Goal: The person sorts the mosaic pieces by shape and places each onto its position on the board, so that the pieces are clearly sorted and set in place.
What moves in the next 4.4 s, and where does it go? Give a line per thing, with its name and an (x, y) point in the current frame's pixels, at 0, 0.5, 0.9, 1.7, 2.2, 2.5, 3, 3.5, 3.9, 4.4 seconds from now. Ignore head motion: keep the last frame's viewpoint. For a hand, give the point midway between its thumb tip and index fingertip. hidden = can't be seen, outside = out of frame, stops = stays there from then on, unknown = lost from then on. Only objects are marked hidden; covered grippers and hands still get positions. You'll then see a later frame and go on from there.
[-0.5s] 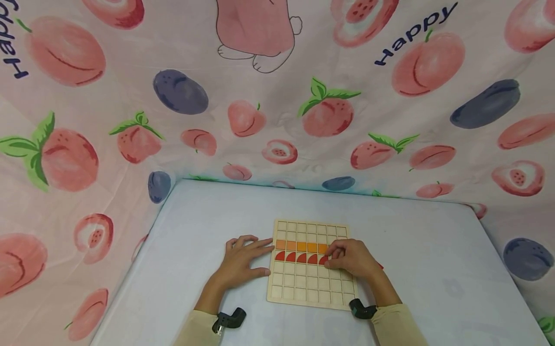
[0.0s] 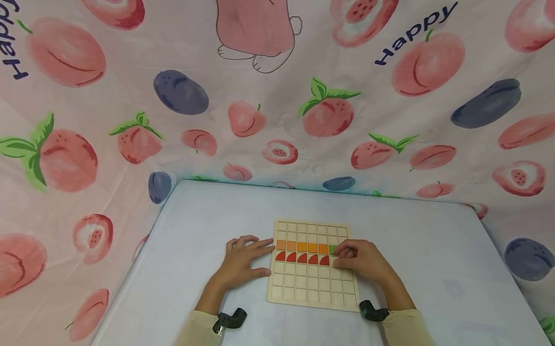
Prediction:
red quarter-circle mosaic piece: (380, 269) (380, 269) (380, 269) (378, 267) (378, 266) (379, 267) (378, 268) (377, 268) (375, 266) (369, 260)
right hand: (335, 258) (360, 255) (374, 260) (377, 266) (377, 267) (378, 267) (378, 267) (379, 265) (378, 264) (370, 257)

